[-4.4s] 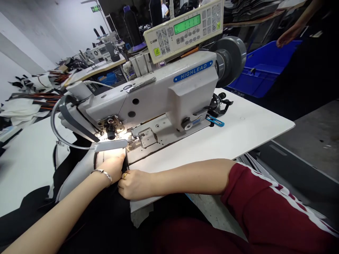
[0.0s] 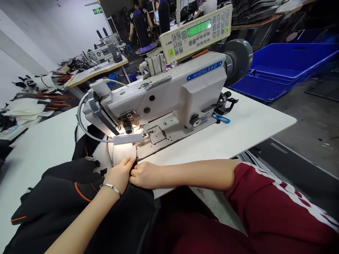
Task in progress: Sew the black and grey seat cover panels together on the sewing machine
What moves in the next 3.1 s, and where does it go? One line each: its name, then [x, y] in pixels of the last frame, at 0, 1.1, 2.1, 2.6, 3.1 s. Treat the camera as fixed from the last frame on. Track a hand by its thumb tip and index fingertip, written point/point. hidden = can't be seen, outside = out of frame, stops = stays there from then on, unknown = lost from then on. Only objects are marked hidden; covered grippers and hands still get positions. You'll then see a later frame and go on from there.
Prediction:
black and grey seat cover: [87, 208] [95, 186] [89, 170] [87, 182] [88, 195]
left hand: [125, 169]/[133, 160] [131, 159]/[136, 152] [128, 152]/[131, 150] [118, 183]/[127, 174] [125, 183]/[134, 177]
right hand: [134, 177]/[137, 180] [139, 166]/[140, 169] [137, 170]/[135, 165] [138, 184]/[135, 176] [148, 179]/[147, 183]

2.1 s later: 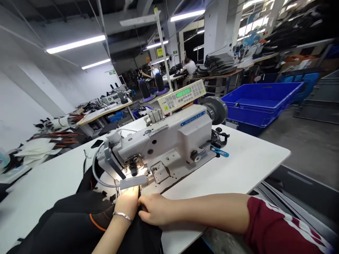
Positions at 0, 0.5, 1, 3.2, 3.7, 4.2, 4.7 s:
black and grey seat cover: [90, 222] [86, 240] outside hidden hidden [121, 210] outside
left hand: [132, 195]/[136, 192] [120, 241]/[130, 227] [128, 240]/[138, 230] unknown
right hand: [142, 219]/[140, 212] [144, 241]/[140, 228] [154, 233]/[154, 240] unknown

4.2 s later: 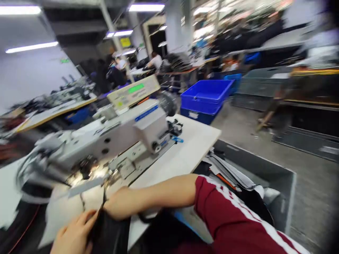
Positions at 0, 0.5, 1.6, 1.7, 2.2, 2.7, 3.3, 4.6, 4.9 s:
black and grey seat cover: [74, 222] outside outside outside outside [40, 246] outside [26, 249] [26, 245]
right hand: [110, 213]/[113, 215] [113, 214]/[112, 214] [111, 199]/[108, 201] [112, 201]/[111, 202] [113, 201]/[112, 201] [111, 195]/[110, 196] [109, 193]/[111, 194] [109, 197]/[110, 200] [108, 198]/[110, 201]

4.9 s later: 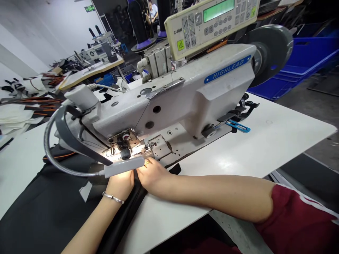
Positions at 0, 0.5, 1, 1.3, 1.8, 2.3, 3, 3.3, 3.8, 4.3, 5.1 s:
black and grey seat cover: [71, 198] [62, 213] [67, 205] [72, 198] [68, 204] [68, 190] [69, 179] [70, 177] [66, 188] [69, 194] [63, 188]
left hand: [130, 167]/[132, 170] [128, 173]/[130, 168] [130, 170]/[131, 167] [129, 163]/[127, 165] [137, 167]/[137, 169] [133, 167]/[133, 170] [121, 176]/[126, 167] [125, 171]/[126, 165] [132, 167]/[131, 170] [132, 169]/[133, 172] [130, 170]/[135, 164]
right hand: [141, 173]/[142, 175] [141, 174]/[141, 173] [140, 177]/[141, 177] [140, 178]/[140, 177] [140, 184]/[138, 177] [135, 186]/[132, 173] [129, 193]/[128, 176] [124, 194]/[124, 177] [128, 205]/[127, 188] [144, 178]/[140, 172] [139, 179]/[136, 173]

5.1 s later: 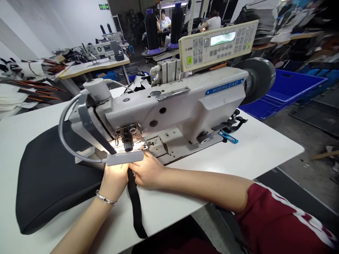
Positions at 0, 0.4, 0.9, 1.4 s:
black and grey seat cover: [58, 173] [60, 167] [55, 167] [66, 163]
left hand: [126, 165]/[131, 160] [124, 161]/[126, 165] [125, 162]/[131, 159] [68, 172]/[56, 159]
right hand: [133, 175]/[132, 168] [132, 175]/[130, 165] [133, 174]/[131, 167] [130, 179]/[120, 166]

